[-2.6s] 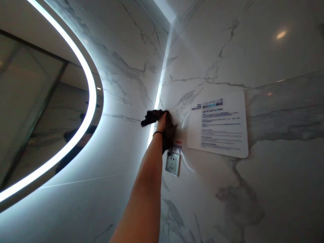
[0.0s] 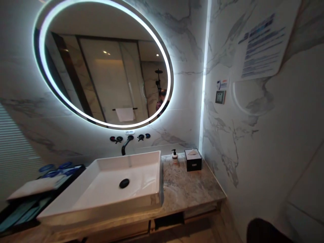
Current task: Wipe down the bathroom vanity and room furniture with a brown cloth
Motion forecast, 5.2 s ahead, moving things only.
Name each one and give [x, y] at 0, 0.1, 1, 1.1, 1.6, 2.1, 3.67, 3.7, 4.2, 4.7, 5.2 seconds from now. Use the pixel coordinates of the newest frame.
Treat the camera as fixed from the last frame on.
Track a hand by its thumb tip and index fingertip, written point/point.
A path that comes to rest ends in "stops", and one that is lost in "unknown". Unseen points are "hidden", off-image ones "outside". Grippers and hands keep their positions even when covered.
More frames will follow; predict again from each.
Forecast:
brown cloth: hidden hidden hidden [117, 185] [117, 185] [117, 191] [129, 178] [130, 179] [130, 174] [128, 173] [132, 173]

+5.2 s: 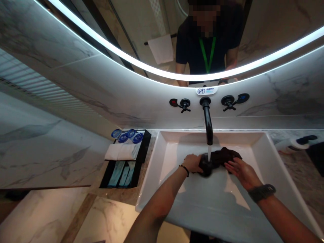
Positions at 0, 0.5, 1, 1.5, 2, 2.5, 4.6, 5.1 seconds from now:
brown cloth: [219, 159] [222, 157] [218, 175] [223, 178] [228, 182] [234, 185] hidden hidden
left hand: [205, 168]/[201, 159] [211, 165]/[217, 166] [206, 170]/[216, 168] [189, 115]/[182, 116] [188, 107]/[184, 111] [188, 120]/[187, 116] [231, 189]/[231, 192] [225, 190]/[228, 193]
right hand: [232, 160]/[232, 158] [210, 152]/[209, 157] unknown

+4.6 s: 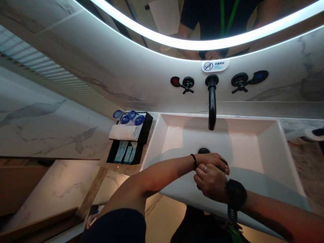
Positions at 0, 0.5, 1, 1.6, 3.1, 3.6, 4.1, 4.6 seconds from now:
brown cloth: hidden hidden [213, 166] [160, 221] outside outside outside outside
left hand: [226, 174]/[226, 176] [220, 173]/[222, 177] [222, 164]/[222, 164] [156, 225]/[158, 199] outside unknown

